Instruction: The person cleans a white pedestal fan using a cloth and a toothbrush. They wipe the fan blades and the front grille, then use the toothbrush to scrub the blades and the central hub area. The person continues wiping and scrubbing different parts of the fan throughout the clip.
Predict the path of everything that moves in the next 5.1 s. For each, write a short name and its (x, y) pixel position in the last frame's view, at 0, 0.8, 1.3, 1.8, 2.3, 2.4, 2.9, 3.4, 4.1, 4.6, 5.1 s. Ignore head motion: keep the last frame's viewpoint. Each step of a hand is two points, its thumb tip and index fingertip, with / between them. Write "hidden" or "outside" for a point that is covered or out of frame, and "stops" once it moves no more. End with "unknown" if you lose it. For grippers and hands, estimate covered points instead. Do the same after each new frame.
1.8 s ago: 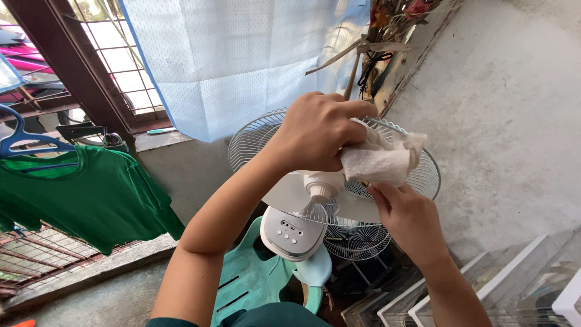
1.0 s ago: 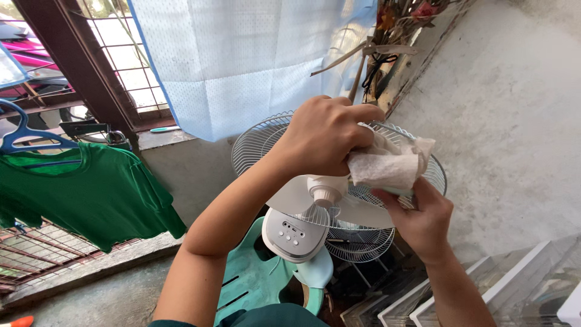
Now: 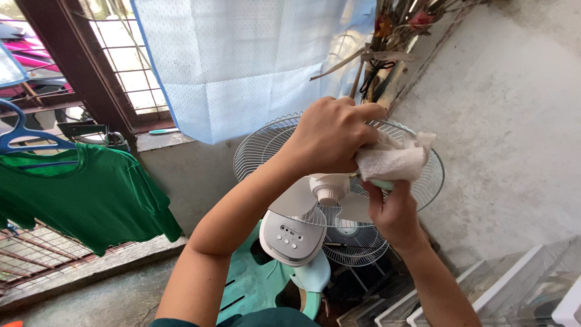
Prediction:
white pedestal fan: (329, 184) (322, 181) (323, 183) (325, 183) (327, 184) (329, 185) (320, 181) (321, 182) (321, 184) (313, 181) (311, 183)
white cloth: (393, 159) (377, 148) (378, 151) (382, 148) (384, 151) (386, 153) (360, 149) (358, 149) (353, 151) (334, 146) (325, 149)
mint green toothbrush: (381, 183) (403, 198) (374, 195) (380, 186) (374, 180) (379, 186) (368, 197) (362, 193) (358, 195) (356, 193) (340, 188)
left hand: (365, 154)/(369, 145) (350, 143)/(354, 138) (351, 147)/(351, 139) (362, 148)/(365, 137) (364, 150)/(367, 139) (362, 151)/(365, 143) (338, 138)/(337, 137) (340, 141)/(334, 140) (337, 150)/(337, 142) (327, 145)/(316, 135) (317, 148)/(307, 138)
right hand: (364, 183)/(387, 164) (403, 199)/(410, 198) (369, 194)/(375, 192) (375, 187)/(382, 182) (371, 182)/(377, 180) (369, 181)/(375, 179) (377, 200)/(379, 201) (365, 193)/(367, 194) (363, 197)/(367, 200) (362, 204)/(363, 197) (343, 196)/(342, 187)

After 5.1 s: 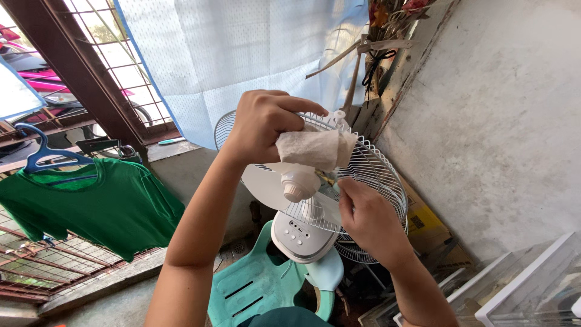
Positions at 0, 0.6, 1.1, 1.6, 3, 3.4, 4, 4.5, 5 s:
white pedestal fan: (304, 183) (299, 182) (297, 181) (300, 179) (306, 173) (307, 173) (305, 173) (294, 173) (288, 171)
white cloth: (316, 148) (287, 150) (280, 145) (285, 141) (338, 125) (346, 123) (331, 122) (291, 123) (271, 121)
mint green toothbrush: (338, 186) (329, 217) (320, 201) (320, 198) (336, 195) (333, 193) (344, 197) (321, 197) (331, 202)
left hand: (307, 148)/(296, 138) (280, 149)/(272, 139) (265, 143)/(272, 132) (270, 139)/(283, 125) (305, 116)/(310, 113) (308, 117)/(312, 115) (303, 114)/(312, 109) (292, 101)/(293, 103) (265, 104)/(278, 105)
right hand: (341, 194)/(340, 185) (323, 234)/(334, 220) (305, 232)/(323, 200) (328, 211)/(323, 190) (338, 208)/(335, 191) (333, 208)/(332, 192) (343, 210)/(342, 195) (323, 212)/(325, 195) (314, 216)/(331, 199)

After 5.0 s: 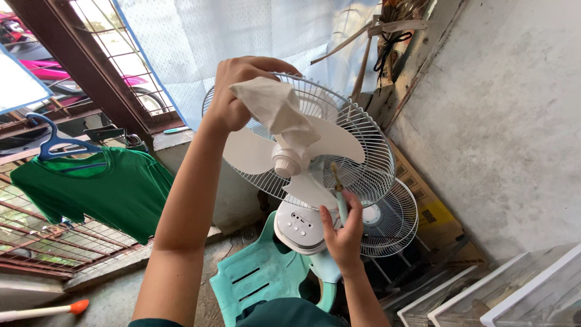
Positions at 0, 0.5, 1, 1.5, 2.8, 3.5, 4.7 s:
white pedestal fan: (294, 162) (292, 158) (312, 151) (317, 150) (303, 159) (302, 149) (309, 151)
white cloth: (277, 109) (270, 102) (357, 89) (386, 77) (371, 72) (365, 72) (364, 76)
mint green toothbrush: (340, 194) (316, 192) (335, 192) (351, 191) (344, 183) (375, 154) (334, 173)
left hand: (270, 92)/(286, 93) (270, 84)/(281, 85) (308, 79)/(320, 73) (349, 83)/(332, 86) (344, 65)/(324, 77) (329, 56)/(323, 75) (343, 50)/(339, 57)
right hand: (322, 209)/(340, 192) (315, 205)/(320, 195) (334, 200)/(339, 190) (348, 202)/(355, 191) (314, 203)/(350, 179) (387, 169)/(383, 152) (333, 175)/(335, 168)

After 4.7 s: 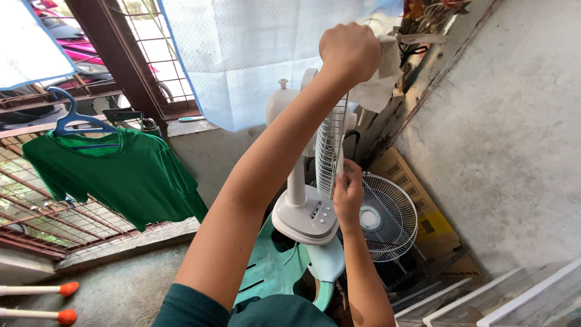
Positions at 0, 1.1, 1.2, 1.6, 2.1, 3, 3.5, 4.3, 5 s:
white pedestal fan: (321, 145) (324, 144) (325, 143) (325, 143) (329, 145) (331, 146) (331, 145) (334, 144) (338, 144)
white cloth: (381, 77) (386, 75) (388, 74) (392, 77) (399, 80) (411, 77) (405, 78) (420, 69) (423, 73)
mint green toothbrush: (342, 169) (330, 149) (331, 149) (333, 156) (337, 163) hidden hidden hidden hidden
left hand: (363, 50)/(359, 57) (365, 55)/(362, 60) (365, 54)/(363, 60) (377, 50)/(367, 62) (392, 46)/(374, 65) (389, 63)/(376, 61) (386, 58)/(373, 59) (396, 66)/(384, 65) (400, 63)/(385, 63)
right hand: (341, 172)/(344, 165) (339, 151)/(330, 155) (340, 151)/(331, 156) (336, 163)/(329, 150) (334, 179)/(340, 157) (339, 174)/(347, 145) (337, 182)/(336, 150) (340, 175)/(341, 149) (342, 187)/(345, 164)

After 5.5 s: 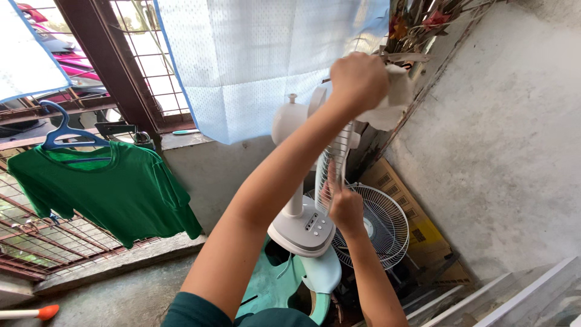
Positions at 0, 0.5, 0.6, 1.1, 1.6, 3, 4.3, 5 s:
white cloth: (391, 96) (366, 97) (366, 97) (367, 97) (363, 96) (363, 102) (348, 97) (352, 88)
mint green toothbrush: (335, 177) (346, 183) (342, 184) (329, 182) (355, 178) (347, 162) hidden (323, 179)
left hand: (377, 74)/(366, 83) (355, 67)/(346, 73) (352, 69)/(349, 74) (352, 69)/(352, 72) (349, 69)/(357, 64) (360, 71)/(353, 75) (329, 78)/(354, 64) (328, 73)/(356, 58)
right hand: (324, 185)/(333, 162) (346, 198)/(347, 177) (345, 198)/(345, 178) (333, 182)/(328, 167) (358, 191)/(358, 174) (344, 177)/(348, 157) (340, 157)/(341, 147) (317, 183)/(320, 172)

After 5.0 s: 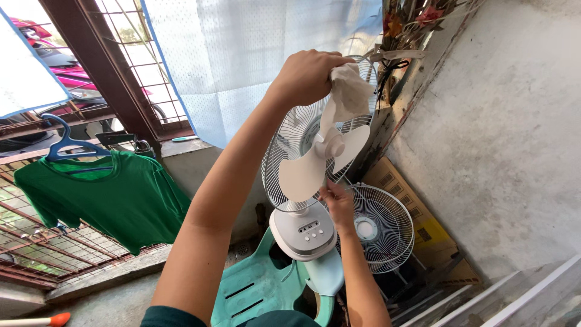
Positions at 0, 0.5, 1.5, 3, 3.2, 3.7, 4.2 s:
mint green toothbrush: (325, 183) (332, 183) (326, 187) (382, 151) (373, 157) (376, 146) (370, 143)
left hand: (324, 79)/(351, 63) (327, 82)/(353, 65) (318, 73)/(343, 35) (322, 78)/(352, 56) stops
right hand: (319, 188)/(322, 177) (330, 189)/(334, 180) (322, 194)/(323, 186) (383, 160)/(387, 146) (376, 166)/(377, 152) (380, 154)/(378, 140) (377, 148)/(376, 139)

